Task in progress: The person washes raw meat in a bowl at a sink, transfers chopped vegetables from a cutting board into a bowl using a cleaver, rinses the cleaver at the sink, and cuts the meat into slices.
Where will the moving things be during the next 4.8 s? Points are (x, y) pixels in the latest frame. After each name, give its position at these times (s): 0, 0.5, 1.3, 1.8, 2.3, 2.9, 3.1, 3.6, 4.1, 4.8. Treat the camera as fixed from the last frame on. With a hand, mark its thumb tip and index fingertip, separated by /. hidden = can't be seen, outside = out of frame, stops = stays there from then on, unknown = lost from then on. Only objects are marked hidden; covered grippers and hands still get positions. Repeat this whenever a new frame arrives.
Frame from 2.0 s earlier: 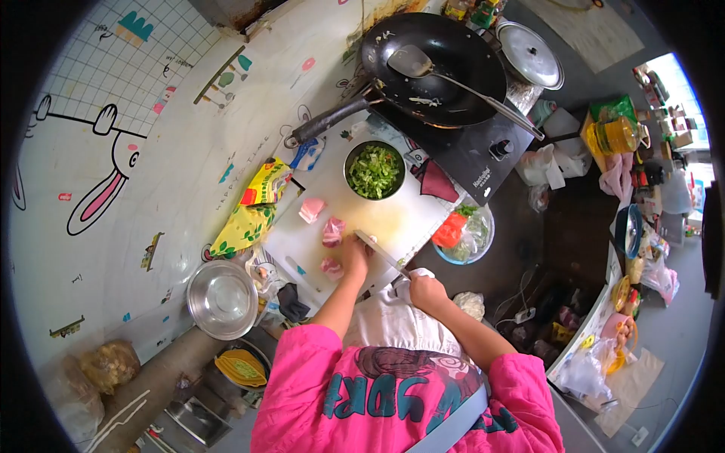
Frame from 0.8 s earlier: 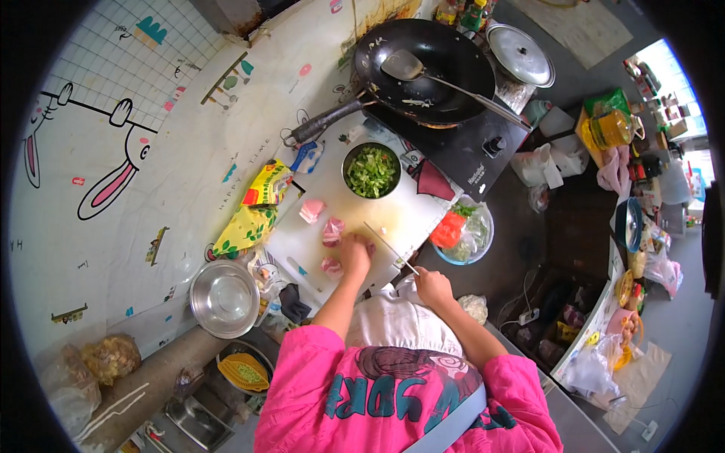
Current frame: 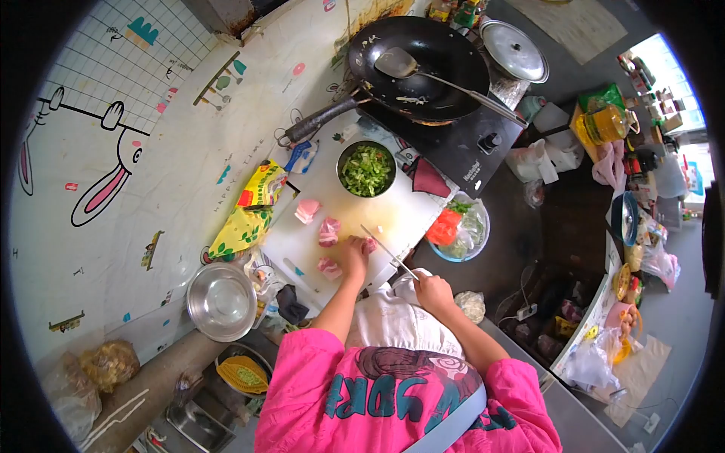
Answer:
steel cleaver: (391, 254) (387, 257) (370, 242) (388, 243) (391, 243) (388, 252) (388, 252) (380, 243) (363, 227) (382, 231)
left hand: (365, 245)/(364, 241) (363, 244)/(363, 240) (353, 227)/(359, 227) (362, 241)/(363, 237) (366, 235)/(364, 232) (367, 234)/(368, 235) (362, 233)/(366, 235) (367, 230)/(370, 230) (369, 234)/(367, 230) (364, 242)/(366, 236)
right hand: (416, 281)/(415, 274) (417, 282)/(416, 275) (401, 266)/(400, 261) (413, 268)/(415, 264) (413, 269)/(415, 266) (415, 275)/(416, 270) (415, 277)/(415, 273) (409, 269)/(411, 267) (391, 248)/(390, 245) (404, 260)/(406, 255)

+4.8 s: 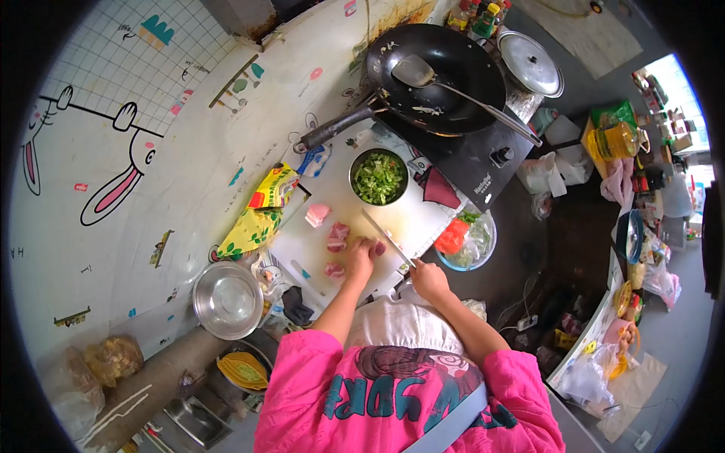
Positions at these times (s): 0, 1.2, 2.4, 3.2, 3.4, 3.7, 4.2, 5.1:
steel cleaver: (391, 240) (387, 253) (385, 248) (391, 241) (388, 252) (389, 255) (387, 250) (382, 245)
left hand: (372, 249)/(375, 243) (364, 233)/(371, 237) (369, 235)/(375, 236) (370, 245)/(369, 240) (369, 247)/(369, 243) (372, 248)/(375, 248) (371, 246)/(376, 247) (369, 236)/(374, 238)
right hand: (412, 270)/(414, 265) (411, 277)/(413, 276) (406, 268)/(406, 266) (410, 271)/(413, 266) (411, 279)/(413, 275) (413, 284)/(413, 280) (411, 279)/(414, 282) (407, 273)/(410, 274)

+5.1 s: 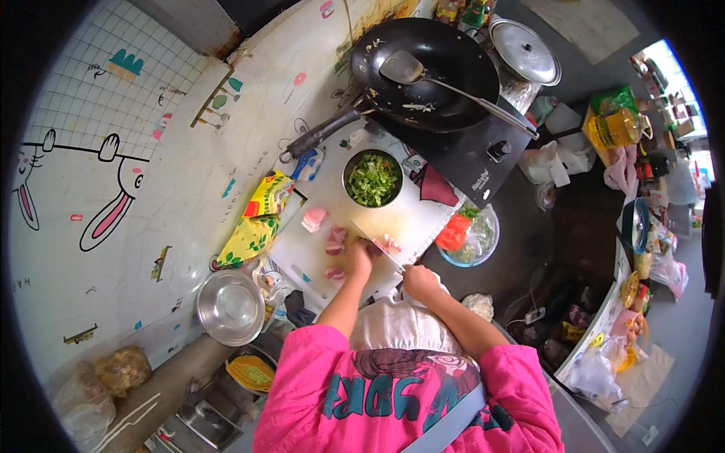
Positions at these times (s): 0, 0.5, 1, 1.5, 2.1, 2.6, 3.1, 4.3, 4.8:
steel cleaver: (379, 247) (379, 246) (391, 246) (387, 258) (380, 251) (364, 235) (388, 244) (406, 263) (401, 263)
chunk of raw pork: (374, 248) (374, 249) (372, 251) (373, 250) (371, 248) (371, 249) (380, 243) (392, 233) (391, 238)
left hand: (365, 239)/(371, 240) (364, 240)/(371, 242) (365, 250)/(367, 246) (368, 248)/(369, 248) (364, 240)/(367, 243) (366, 245)/(370, 248) (378, 244)/(382, 240) (400, 251)/(403, 245) (353, 240)/(352, 235)
right hand: (405, 274)/(409, 275) (403, 272)/(407, 273) (410, 275)/(413, 269) (409, 285)/(412, 284) (403, 278)/(408, 280) (387, 260)/(393, 262) (410, 273)/(412, 265) (428, 283)/(421, 266) (431, 281)/(426, 264)

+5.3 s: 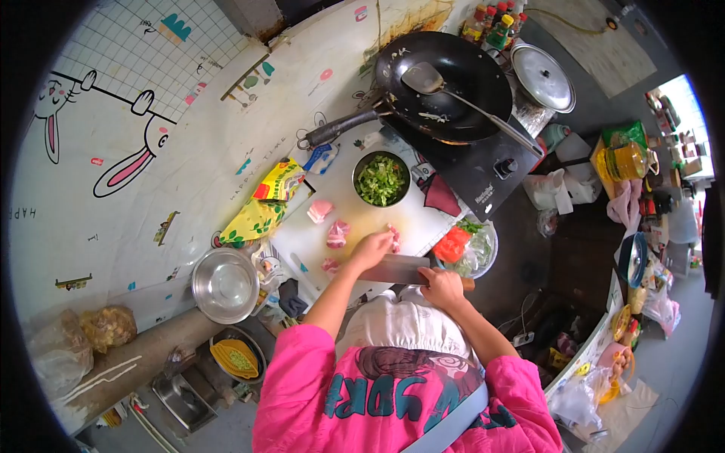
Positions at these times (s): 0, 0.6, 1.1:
steel cleaver: (402, 271) (401, 251) (397, 256)
left hand: (390, 241)/(392, 235) (332, 242)/(324, 235) (341, 246)/(338, 241)
right hand: (425, 286)/(423, 272) (429, 270)/(427, 262) (419, 282)/(420, 273)

